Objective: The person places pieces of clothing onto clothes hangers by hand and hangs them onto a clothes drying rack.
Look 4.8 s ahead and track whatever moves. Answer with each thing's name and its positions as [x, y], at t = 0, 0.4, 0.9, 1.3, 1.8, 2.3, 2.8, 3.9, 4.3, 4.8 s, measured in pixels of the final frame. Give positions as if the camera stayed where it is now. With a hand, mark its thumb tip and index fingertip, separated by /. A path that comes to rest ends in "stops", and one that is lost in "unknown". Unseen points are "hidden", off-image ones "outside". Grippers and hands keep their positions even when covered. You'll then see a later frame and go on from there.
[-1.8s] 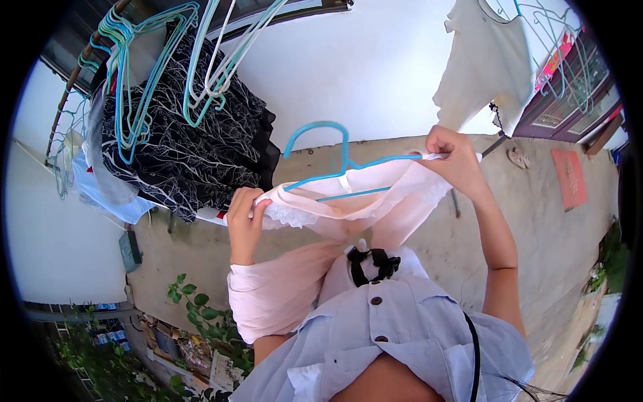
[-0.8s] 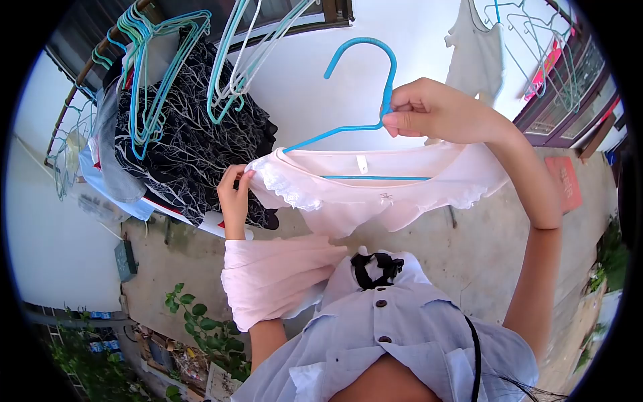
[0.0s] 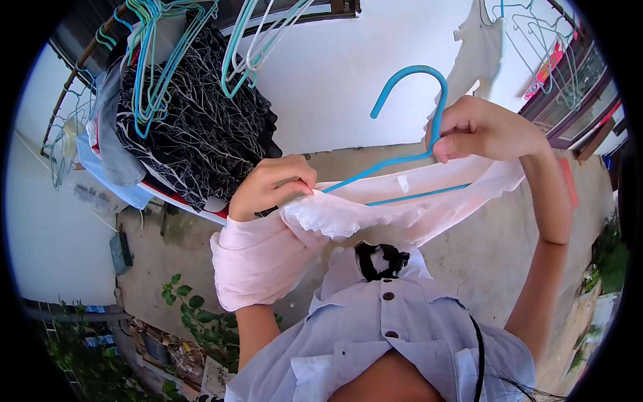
pale pink lace-trimmed blouse: [397, 213] [402, 204] [397, 185] [398, 172] [383, 182] [388, 193] [452, 147] [384, 100] stops
blue hanger: [427, 159] [440, 128] [411, 107] [408, 112] [386, 115] [375, 114] outside outside stops
pink elastic-waist shorts: [256, 263] [266, 269] [275, 253] [295, 238] [289, 245] [284, 255] [275, 279] [266, 251] [262, 254] [288, 190]
left hand: [313, 189]/[313, 182] [276, 172]/[277, 165] [304, 127]/[302, 115] [310, 117]/[310, 111] [301, 121]/[302, 114] [275, 137]/[274, 121] [307, 186]/[310, 177] [282, 135]/[285, 135] [282, 143]/[286, 142] [276, 175]/[274, 168]
right hand: [438, 153]/[448, 157] [448, 109]/[461, 125] [420, 98]/[433, 114] [449, 123]/[434, 103] [486, 161]/[478, 138] [419, 121]/[419, 130] outside [289, 245]/[284, 219] [275, 227]/[285, 223] [358, 136]/[344, 127]

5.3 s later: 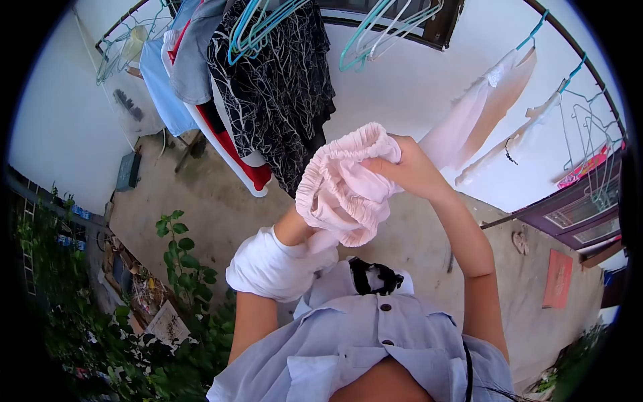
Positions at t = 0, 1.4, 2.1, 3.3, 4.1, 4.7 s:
pink elastic-waist shorts: [347, 186] [350, 190] [348, 196] [389, 170] [424, 180] [426, 179]
white hanger with worn hook: [402, 28] [402, 28] [454, 21] [436, 207] [429, 193] [447, 132]
white trousers: [273, 266] [302, 267] [303, 269] [342, 236] [378, 229] [375, 234]
left hand: [366, 172]/[373, 132] [311, 142]/[312, 153] [304, 148]/[306, 160] [372, 109]/[372, 105] [451, 166]/[453, 151] [422, 130]/[414, 131]
right hand: [364, 164]/[355, 145] [413, 13]/[420, 11] [460, 15]/[453, 8] [473, 211]/[460, 218] [446, 180]/[435, 193] [502, 163]/[512, 156]

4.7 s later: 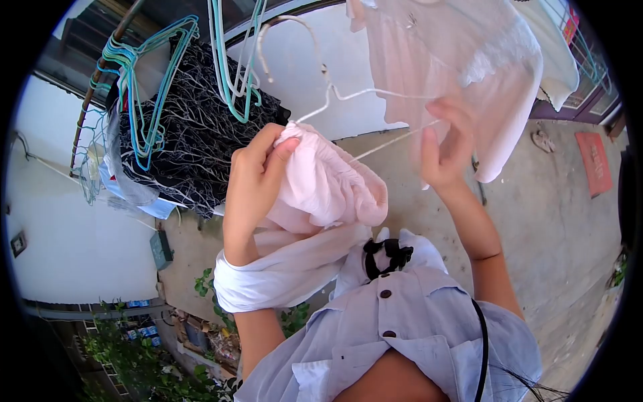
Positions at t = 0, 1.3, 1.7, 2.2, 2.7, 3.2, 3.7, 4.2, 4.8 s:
pink elastic-waist shorts: [327, 186] [314, 203] [318, 188] [318, 191] [332, 207] [309, 200] [293, 209] [298, 210] [386, 219]
white hanger with worn hook: [337, 111] [286, 171] [298, 123] [298, 130] [373, 163] [332, 109] [419, 127] [363, 164] [416, 109]
white trousers: [281, 273] [261, 290] [263, 290] [262, 289] [264, 289] [263, 284] [242, 280] [254, 286] [266, 288]
left hand: [291, 139]/[288, 142] [248, 191]/[248, 194] [226, 186]/[226, 182] [215, 190]/[216, 188] [263, 180]/[260, 176] [201, 176]/[205, 170] [285, 158]/[288, 167] [216, 149]/[200, 164] [268, 192]/[291, 179]
right hand: [420, 110]/[430, 92] [356, 136]/[350, 122] [405, 125]/[419, 113] [441, 127]/[447, 126] [374, 174]/[360, 165] [415, 95]/[412, 119] [448, 179]/[431, 177] [404, 184]/[395, 190] [487, 118]/[479, 142]

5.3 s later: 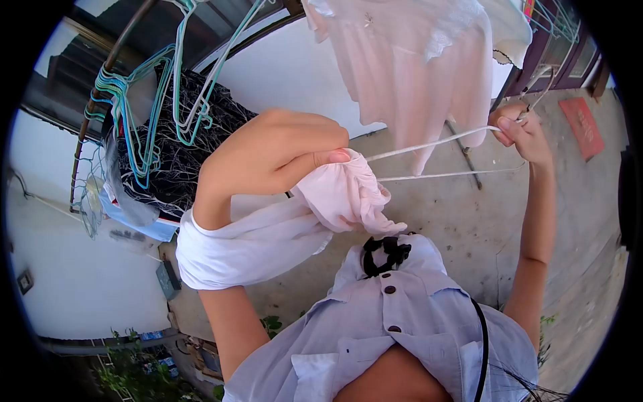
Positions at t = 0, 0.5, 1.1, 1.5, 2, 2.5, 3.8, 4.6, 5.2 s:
pink elastic-waist shorts: [347, 196] [358, 186] [310, 182] [360, 187] [345, 204] [366, 184] [397, 65] [356, 59] [356, 59]
white hanger with worn hook: [452, 151] [418, 135] [343, 82] [326, 165] [335, 150] [333, 129] outside outside outside
grey hanger: [211, 80] [211, 80] [211, 80] [211, 80] [211, 80] [211, 80] [211, 80] [211, 80] [210, 23]
white trousers: [246, 244] [262, 258] [254, 263] [259, 282] [266, 283] [267, 282] [266, 300] [264, 291] [270, 295]
left hand: [335, 158]/[324, 152] [375, 131]/[361, 116] [244, 126]/[242, 144] [250, 195]/[249, 196] [268, 183]/[265, 179] [277, 175]/[268, 170] [269, 197]/[269, 190] [263, 178]/[262, 177] [260, 177]/[263, 176]
right hand: [498, 116]/[508, 136] [395, 134]/[394, 143] [381, 184]/[378, 169] [432, 134]/[430, 126] [347, 161]/[335, 149] [339, 120]/[349, 133] outside [186, 66]/[196, 59] [196, 25]/[197, 29]

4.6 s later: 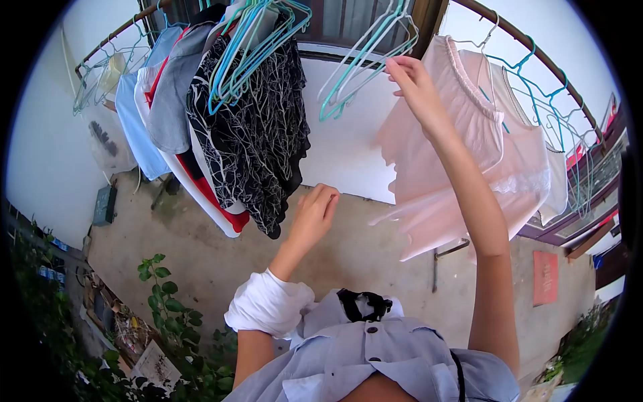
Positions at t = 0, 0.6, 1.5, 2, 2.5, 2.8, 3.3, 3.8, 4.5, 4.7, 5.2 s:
grey hanger: [382, 60] [420, 50] [470, 131] [435, 211] [430, 219] [419, 218] [301, 218] [262, 239] [275, 223] [297, 239] [408, 119]
white trousers: [269, 304] [265, 307] [265, 307] [296, 231] [306, 232] [274, 247] [268, 272] [254, 297] [240, 304] [244, 303] [309, 286]
pair of teal and white hangers: [360, 65] [360, 65] [360, 65] [360, 65] [327, 41] [284, 57] [292, 57] stops
left hand: [336, 197]/[335, 195] [336, 195]/[337, 195] [318, 172]/[318, 171] [410, 82]/[378, 53] [327, 39]/[330, 56] [300, 48]/[290, 50] [292, 96]/[276, 76] [255, 115]/[229, 101] [260, 154]/[252, 142] [298, 154]/[297, 151] [282, 282]/[293, 247]
right hand: [381, 59]/[382, 60] [414, 41]/[405, 40] [461, 174]/[443, 170] [441, 246]/[429, 249] [439, 249]/[428, 255] [430, 245]/[420, 253] [294, 299]/[296, 270] [293, 294]/[289, 279] [260, 279]/[269, 277] [263, 281]/[279, 288] [354, 234]/[395, 254]

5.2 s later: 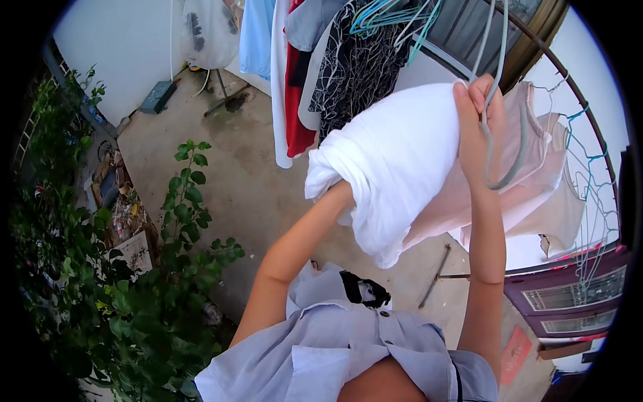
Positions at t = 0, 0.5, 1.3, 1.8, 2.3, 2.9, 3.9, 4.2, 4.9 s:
grey hanger: [490, 70] [465, 204] [524, 119] [552, 152] [504, 153] [581, 165] [548, 209] [541, 273] [517, 251]
white trousers: [387, 166] [375, 211] [421, 181] [448, 200] [449, 151] [501, 180] [576, 215] [553, 229] [508, 229]
left hand: [356, 167]/[364, 158] [409, 219]/[405, 188] [382, 203]/[383, 184] [379, 162]/[387, 159] [481, 16]/[484, 32] [577, 120]/[556, 109] [600, 180]/[584, 157] [575, 190]/[572, 166] [532, 207]/[533, 188]
right hand: [457, 102]/[473, 125] [458, 230]/[454, 236] [498, 165]/[512, 170] [525, 174]/[535, 181] [492, 193]/[499, 193] [595, 119]/[578, 110] [575, 269]/[560, 254] [558, 285]/[542, 283] [529, 243]/[505, 248]

